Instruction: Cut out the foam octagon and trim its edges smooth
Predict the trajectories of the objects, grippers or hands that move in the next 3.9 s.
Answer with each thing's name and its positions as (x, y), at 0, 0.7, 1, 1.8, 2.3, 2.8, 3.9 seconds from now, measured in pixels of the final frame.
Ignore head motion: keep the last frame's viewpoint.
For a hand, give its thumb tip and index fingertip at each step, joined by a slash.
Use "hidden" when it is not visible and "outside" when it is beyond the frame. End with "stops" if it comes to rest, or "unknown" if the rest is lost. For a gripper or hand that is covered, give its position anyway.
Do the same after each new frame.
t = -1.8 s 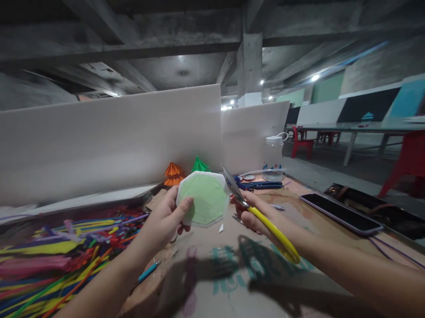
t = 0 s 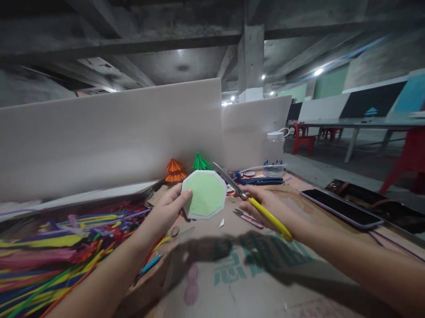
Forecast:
green and white foam octagon: (204, 194) (201, 216) (200, 214) (200, 214) (204, 217) (214, 220) (212, 218)
scissors with red and yellow handles: (252, 202) (272, 204) (279, 205) (282, 205) stops
small pink thread snips: (248, 218) (248, 218) (248, 218) (248, 218) (248, 218) (238, 214) (244, 227)
small white foam scrap: (222, 223) (222, 223) (224, 225) (263, 259) (300, 291) hidden outside
left hand: (196, 191)/(197, 189) (191, 206)/(190, 208) (223, 228)/(228, 225) (229, 238)/(235, 239) (209, 222)/(202, 205) (207, 216)/(204, 213) (210, 227)/(205, 215)

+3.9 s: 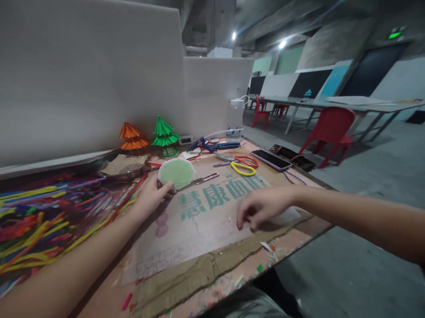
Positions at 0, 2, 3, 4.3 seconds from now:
small pink thread snips: (205, 178) (194, 161) (194, 167) (200, 163)
right hand: (250, 226)/(239, 228) (198, 163)/(196, 173) (196, 167)/(200, 176) (197, 167)/(197, 168)

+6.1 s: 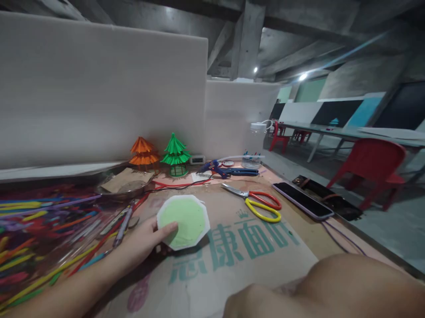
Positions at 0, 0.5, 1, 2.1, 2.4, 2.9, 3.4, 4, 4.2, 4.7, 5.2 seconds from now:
small pink thread snips: hidden hidden (230, 201) (204, 209) (205, 209) (204, 208) (204, 209) (206, 207) (209, 200) (208, 206) (207, 206)

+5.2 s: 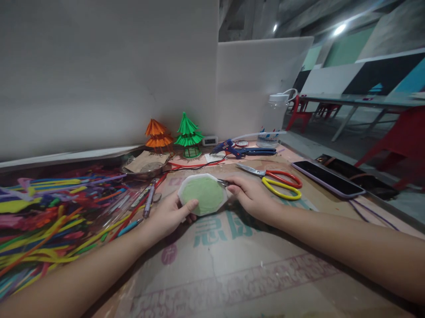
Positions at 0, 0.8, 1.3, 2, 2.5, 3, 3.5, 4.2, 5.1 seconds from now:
green and white foam octagon: (203, 194) (203, 193) (205, 197) (206, 198) (206, 196) (208, 202) (209, 201) (202, 192) (202, 193)
left hand: (202, 201)/(195, 200) (201, 199)/(194, 200) (200, 202)/(201, 196) (201, 205)/(202, 197) (201, 203)/(201, 196) (202, 208)/(202, 205) (203, 208)/(203, 204) (199, 199)/(198, 194) (199, 200)/(199, 194)
right hand: (228, 186)/(219, 183) (228, 187)/(221, 187) (228, 193)/(220, 189) (229, 192)/(220, 191) (229, 190)/(220, 187) (226, 196)/(216, 192) (226, 192)/(217, 192) (228, 189)/(219, 184) (228, 190)/(220, 188)

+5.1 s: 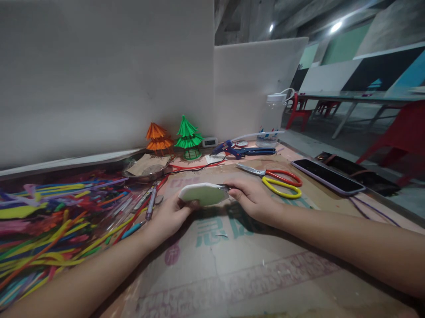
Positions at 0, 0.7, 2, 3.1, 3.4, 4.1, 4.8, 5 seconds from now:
green and white foam octagon: (203, 194) (202, 190) (208, 199) (208, 201) (209, 202) (210, 199) (202, 193) (202, 195)
left hand: (200, 201)/(200, 195) (199, 196)/(199, 188) (202, 205)/(202, 202) (201, 206)/(204, 201) (203, 208)/(204, 203) (203, 206)/(203, 203) (195, 199)/(195, 195) (194, 197)/(195, 196)

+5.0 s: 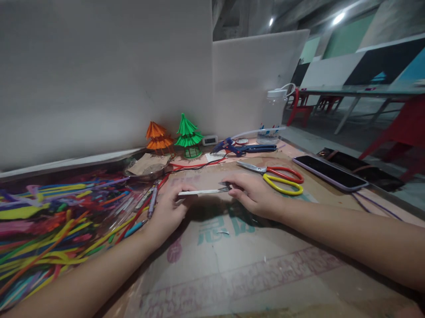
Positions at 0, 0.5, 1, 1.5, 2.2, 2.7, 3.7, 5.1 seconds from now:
small pink thread snips: (227, 187) (226, 189) (226, 190) (227, 186) (233, 180) (229, 181) (228, 184) (226, 192)

